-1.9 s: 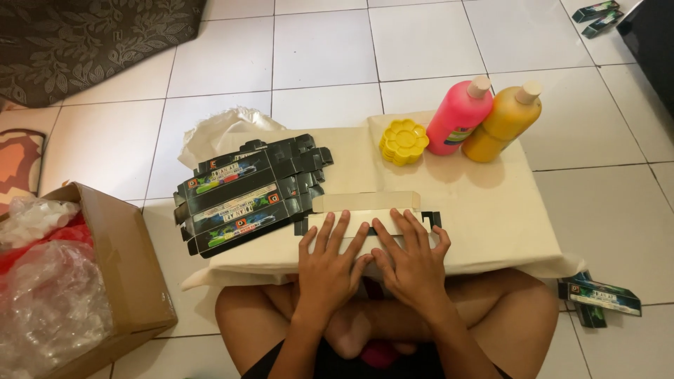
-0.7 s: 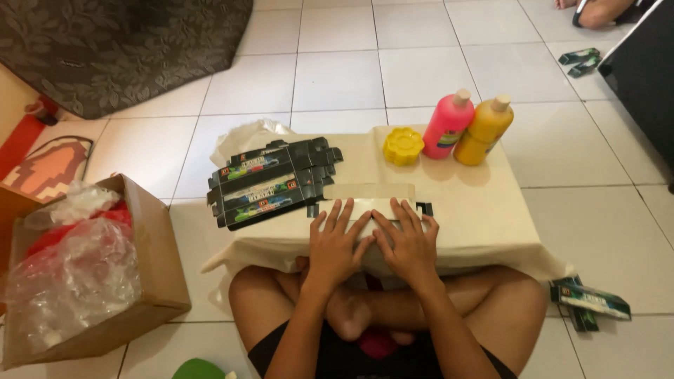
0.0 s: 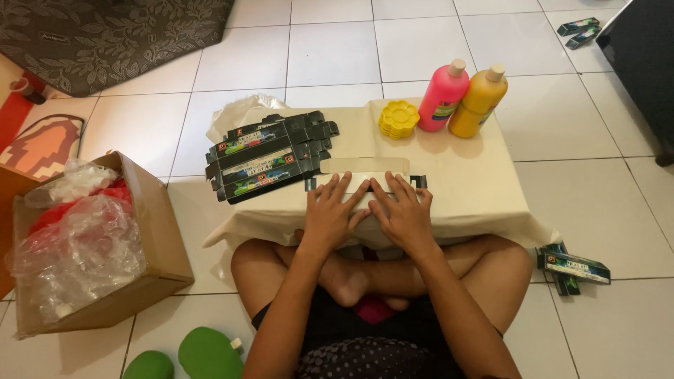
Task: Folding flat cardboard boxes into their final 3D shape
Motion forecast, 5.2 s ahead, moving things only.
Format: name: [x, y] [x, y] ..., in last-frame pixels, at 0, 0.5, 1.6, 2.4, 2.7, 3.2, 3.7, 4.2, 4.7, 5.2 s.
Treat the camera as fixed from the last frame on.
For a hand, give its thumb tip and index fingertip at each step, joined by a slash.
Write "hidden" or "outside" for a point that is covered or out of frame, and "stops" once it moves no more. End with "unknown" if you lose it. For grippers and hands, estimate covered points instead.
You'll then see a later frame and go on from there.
black and white cardboard box blank: [365, 180] [365, 185] [368, 205] [371, 193] [370, 192] stops
left hand: [371, 210]/[369, 180] [371, 215]/[364, 186] [355, 215]/[368, 208] [349, 187]/[357, 185] [350, 194]/[357, 186] [374, 213]/[360, 183] [364, 217]/[364, 181] [371, 219]/[363, 179] [373, 219]/[367, 179] [371, 217]/[369, 179]
right hand: [369, 202]/[369, 182] [370, 205]/[374, 185] [380, 215]/[376, 207] [395, 185]/[389, 182] [389, 196]/[378, 183] [379, 208]/[386, 183] [373, 209]/[378, 184] stops

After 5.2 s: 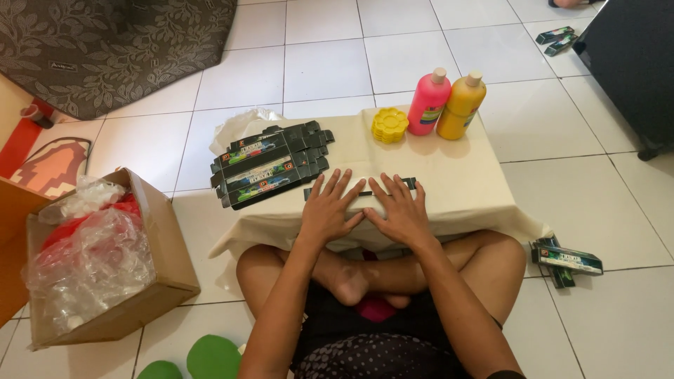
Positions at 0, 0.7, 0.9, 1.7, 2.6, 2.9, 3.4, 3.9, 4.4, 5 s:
black and white cardboard box blank: [364, 187] [363, 191] [363, 191] [362, 189] [361, 190] [361, 188] [361, 187] [358, 179] [358, 174] [361, 167]
left hand: [366, 214]/[363, 180] [367, 218]/[362, 184] [367, 219]/[362, 184] [358, 223]/[361, 182] [357, 224]/[361, 183] [358, 221]/[359, 181] [358, 218]/[358, 178] [353, 198]/[354, 173] [357, 191]/[350, 164] [354, 186]/[352, 159]
right hand: [364, 209]/[372, 181] [363, 213]/[372, 184] [361, 213]/[373, 184] [361, 210]/[371, 180] [359, 221]/[369, 184] [359, 218]/[368, 181] [358, 216]/[367, 179] [357, 195]/[364, 175] [359, 195]/[367, 170] [367, 189]/[377, 160]

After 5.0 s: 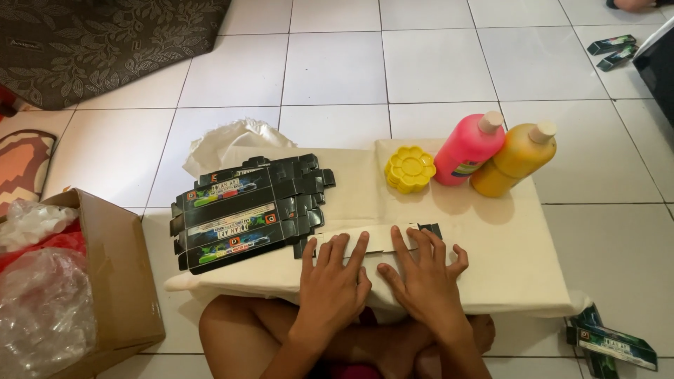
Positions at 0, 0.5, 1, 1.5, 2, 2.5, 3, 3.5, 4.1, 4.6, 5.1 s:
right hand: [380, 267]/[396, 229] [384, 263]/[392, 230] [379, 267]/[382, 231] [377, 267]/[384, 231] [381, 267]/[392, 232] [379, 267]/[386, 230] [378, 267]/[383, 231] [377, 268]/[381, 232] [379, 265]/[392, 228] [376, 271]/[386, 235] [379, 271]/[387, 236]

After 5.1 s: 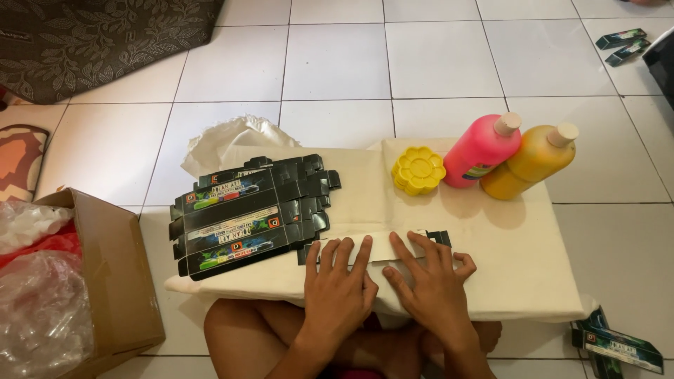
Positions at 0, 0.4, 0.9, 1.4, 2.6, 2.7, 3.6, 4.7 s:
left hand: [366, 274]/[366, 238] [375, 267]/[372, 239] [377, 248]/[372, 234] [372, 249]/[368, 232] [371, 264]/[364, 233] [360, 257]/[364, 239] [361, 248]/[360, 230] [357, 255]/[364, 246]
right hand: [384, 272]/[393, 236] [381, 269]/[387, 238] [385, 251]/[392, 229] [387, 249]/[393, 225] [394, 265]/[391, 238] [394, 260]/[389, 241] [395, 251]/[390, 231] [393, 252]/[393, 246]

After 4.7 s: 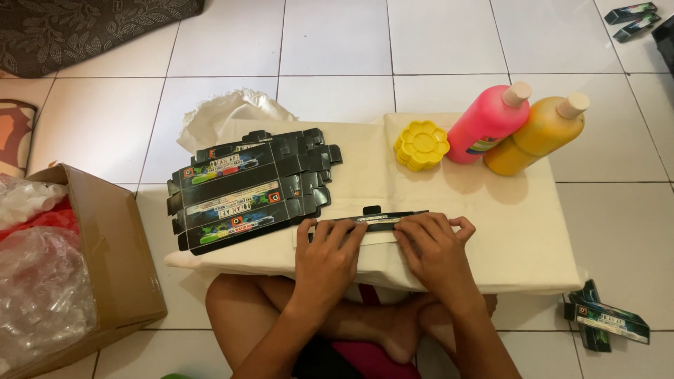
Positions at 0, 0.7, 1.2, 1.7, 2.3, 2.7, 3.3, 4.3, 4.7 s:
left hand: [358, 235]/[365, 225] [366, 257]/[364, 221] [356, 239]/[355, 220] [363, 242]/[360, 224] [365, 241]/[362, 229] [362, 243]/[364, 232] [352, 246]/[366, 237] [345, 242]/[353, 242] [350, 243]/[356, 242]
right hand: [395, 231]/[395, 225] [386, 246]/[378, 216] [391, 245]/[397, 216] [392, 242]/[393, 219] [394, 244]/[391, 224] [401, 237]/[389, 226] [403, 237]/[395, 228] [405, 234]/[392, 224] [404, 239]/[394, 230]

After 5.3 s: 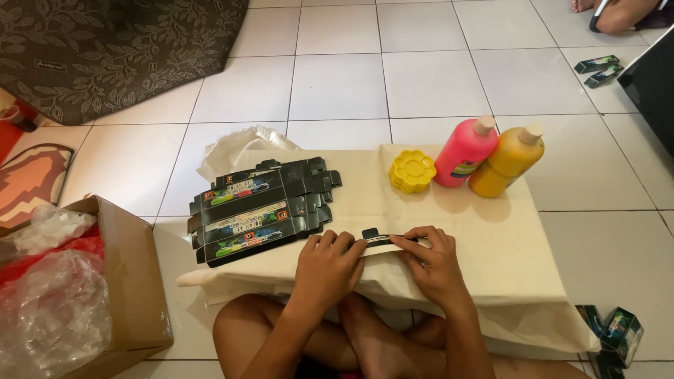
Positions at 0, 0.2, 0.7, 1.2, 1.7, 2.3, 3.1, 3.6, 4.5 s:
black and white cardboard box blank: [376, 243] [378, 241] [381, 238] [389, 229] stops
left hand: [359, 255]/[362, 244] [357, 246]/[366, 243] [360, 251]/[370, 232] [370, 240]/[380, 230] [371, 238]/[381, 227] [371, 245]/[378, 233] [379, 247]/[375, 227] [373, 243]/[373, 228] [363, 229]/[369, 228]
right hand: [398, 250]/[388, 240] [400, 248]/[389, 238] [403, 253]/[393, 235] [407, 241]/[401, 227] [409, 240]/[404, 226] [407, 247]/[403, 232] [396, 243]/[394, 227] [396, 244]/[401, 229] [410, 234]/[400, 228]

